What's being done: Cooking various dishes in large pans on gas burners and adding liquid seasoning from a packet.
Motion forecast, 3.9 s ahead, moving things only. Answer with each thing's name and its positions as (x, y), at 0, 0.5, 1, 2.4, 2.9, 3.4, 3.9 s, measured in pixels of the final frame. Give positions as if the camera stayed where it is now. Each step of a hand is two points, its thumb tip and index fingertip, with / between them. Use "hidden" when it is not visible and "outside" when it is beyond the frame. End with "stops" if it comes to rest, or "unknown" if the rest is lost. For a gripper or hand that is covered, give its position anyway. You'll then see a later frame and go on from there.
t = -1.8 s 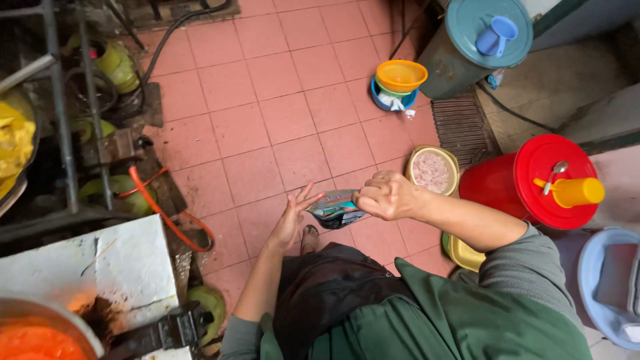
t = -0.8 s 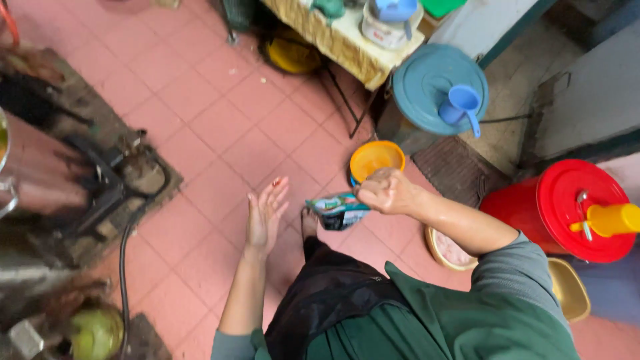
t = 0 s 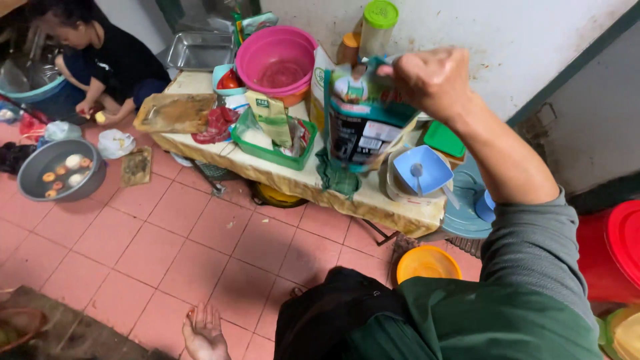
teal seasoning pouch: (363, 118) (365, 61) (348, 88) hidden hidden hidden hidden
left hand: (182, 319)/(192, 308) (189, 234)/(197, 230) (207, 182)/(212, 183) (440, 191)/(459, 224) (494, 225)/(503, 259) outside outside
right hand: (380, 79)/(412, 84) (369, 23)/(388, 30) (350, 64)/(356, 62) (455, 300)/(472, 305) (461, 335)/(476, 340) outside outside

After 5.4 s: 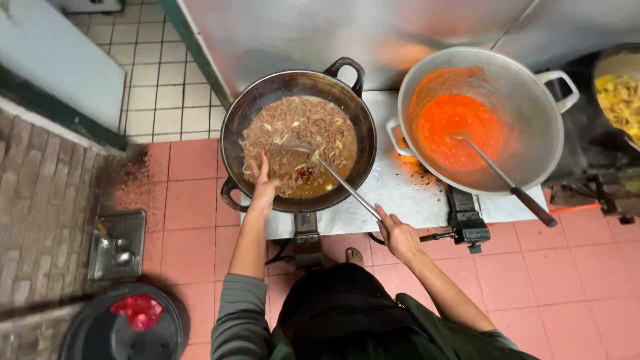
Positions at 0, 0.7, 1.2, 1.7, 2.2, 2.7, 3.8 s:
all-metal long spatula: (338, 179) (343, 169) (347, 197) (332, 158) (355, 165) (320, 193) (322, 168)
left hand: (280, 182)/(263, 151) (267, 146)/(283, 132) (261, 174)/(263, 168) (220, 258)/(224, 255) (235, 305)/(235, 306) (239, 289)/(237, 287) (245, 267)/(241, 262)
right hand: (380, 225)/(379, 204) (376, 224)/(379, 201) (397, 232)/(381, 208) (368, 187)/(368, 174) (380, 187)/(395, 188) (340, 207)/(351, 214) (333, 180)/(336, 183)

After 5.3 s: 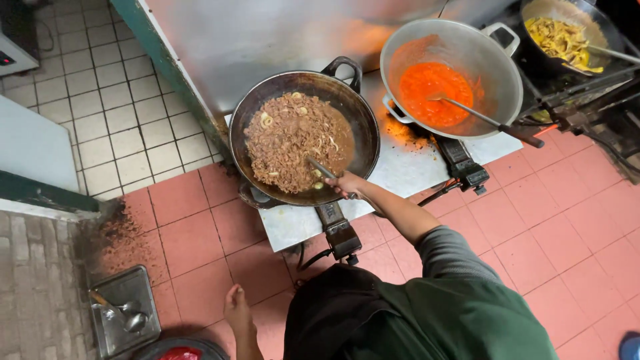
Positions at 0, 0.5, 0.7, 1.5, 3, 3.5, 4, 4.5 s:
all-metal long spatula: (330, 176) (328, 140) (338, 138) (343, 188) (351, 184) (348, 185) stops
left hand: (238, 288)/(236, 284) (251, 272)/(250, 266) (249, 274)/(245, 267) (304, 215)/(302, 209) (285, 180)/(284, 180) (282, 168)/(284, 160) (279, 166)/(278, 169) (272, 168)/(274, 169)
right hand: (324, 180)/(332, 187) (363, 179)/(370, 175) (370, 175)/(374, 175) (366, 236)/(368, 241) (375, 240)/(376, 245) (373, 244)/(375, 249) (375, 249)/(372, 250) (376, 249)/(373, 251)

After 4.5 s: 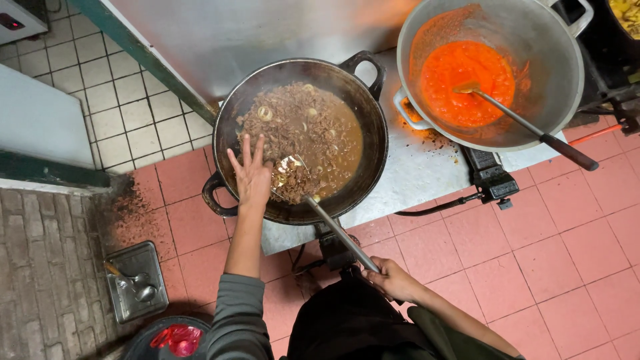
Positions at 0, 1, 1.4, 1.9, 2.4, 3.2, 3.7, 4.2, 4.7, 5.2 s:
all-metal long spatula: (330, 222) (315, 109) (337, 165) (353, 178) (327, 186) (366, 187) stops
dark-handled long spatula: (527, 125) (527, 125) (527, 125) (527, 125) (527, 125) (511, 112) (464, 86) (575, 149) (543, 66) (590, 6)
left hand: (262, 174)/(265, 176) (267, 279)/(258, 270) (276, 282)/(269, 273) (276, 305)/(269, 296) (270, 315)/(263, 306) (433, 231)/(433, 224) (446, 232)/(443, 224) (446, 215)/(446, 206) (470, 198)/(468, 188) (479, 189)/(475, 182)
right hand: (368, 273)/(365, 274) (341, 121)/(348, 119) (397, 163)/(369, 152) (396, 194)/(383, 174) (360, 215)/(359, 194) (533, 149)/(533, 126) (479, 120)/(480, 101) (614, 186)/(594, 162) (569, 103)/(560, 86) (623, 33)/(622, 11)

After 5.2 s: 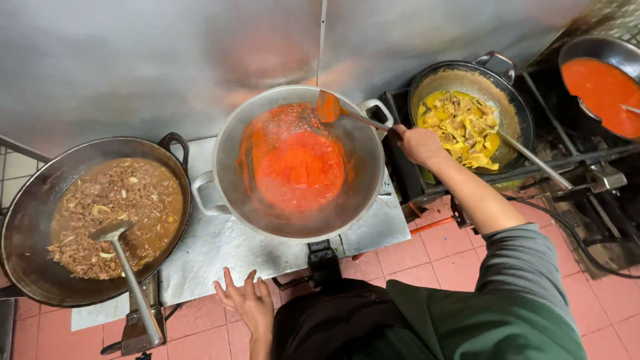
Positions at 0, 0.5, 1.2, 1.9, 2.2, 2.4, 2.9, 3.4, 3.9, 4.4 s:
dark-handled long spatula: (363, 119) (375, 125) (366, 179) (293, 174) (352, 129) (330, 123) (311, 103) (368, 164) (326, 184) (333, 166)
left hand: (260, 279)/(257, 271) (263, 277)/(258, 267) (256, 283)/(251, 275) (238, 288)/(234, 279) (236, 291)/(232, 283) (240, 286)/(235, 279) (247, 278)/(244, 271) (248, 280)/(245, 272) (242, 283)/(239, 273) (240, 285)/(238, 276)
right hand: (395, 142)/(394, 124) (402, 130)/(400, 130) (403, 155)/(394, 155) (342, 186)/(329, 175) (396, 141)/(385, 133) (374, 126)/(360, 120) (361, 107)/(347, 102) (409, 151)/(405, 148) (356, 209)/(354, 193) (379, 173)/(372, 165)

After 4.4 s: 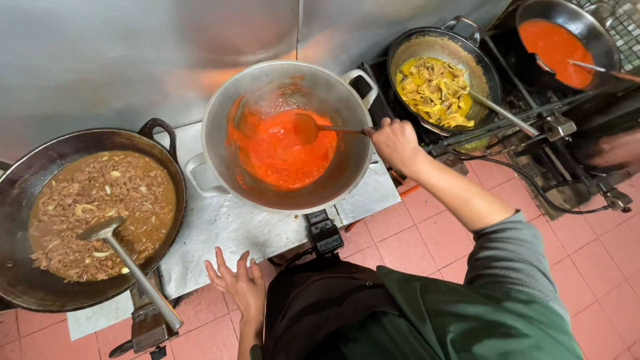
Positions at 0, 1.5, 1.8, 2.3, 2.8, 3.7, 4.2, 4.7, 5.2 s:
dark-handled long spatula: (338, 129) (368, 162) (293, 164) (272, 168) (319, 184) (342, 180) (319, 147) (353, 122) (327, 173)
left hand: (253, 263)/(249, 254) (259, 261)/(254, 252) (253, 268)/(248, 259) (238, 279)/(235, 268) (225, 293)/(220, 284) (263, 273)/(259, 263) (283, 272)/(279, 262) stops
right hand: (378, 135)/(369, 129) (413, 141)/(403, 137) (342, 166)/(333, 161) (308, 187)/(303, 177) (375, 183)/(361, 175) (388, 181)/(372, 173) (350, 178)/(342, 160) (395, 158)/(384, 139) (356, 192)/(348, 176)

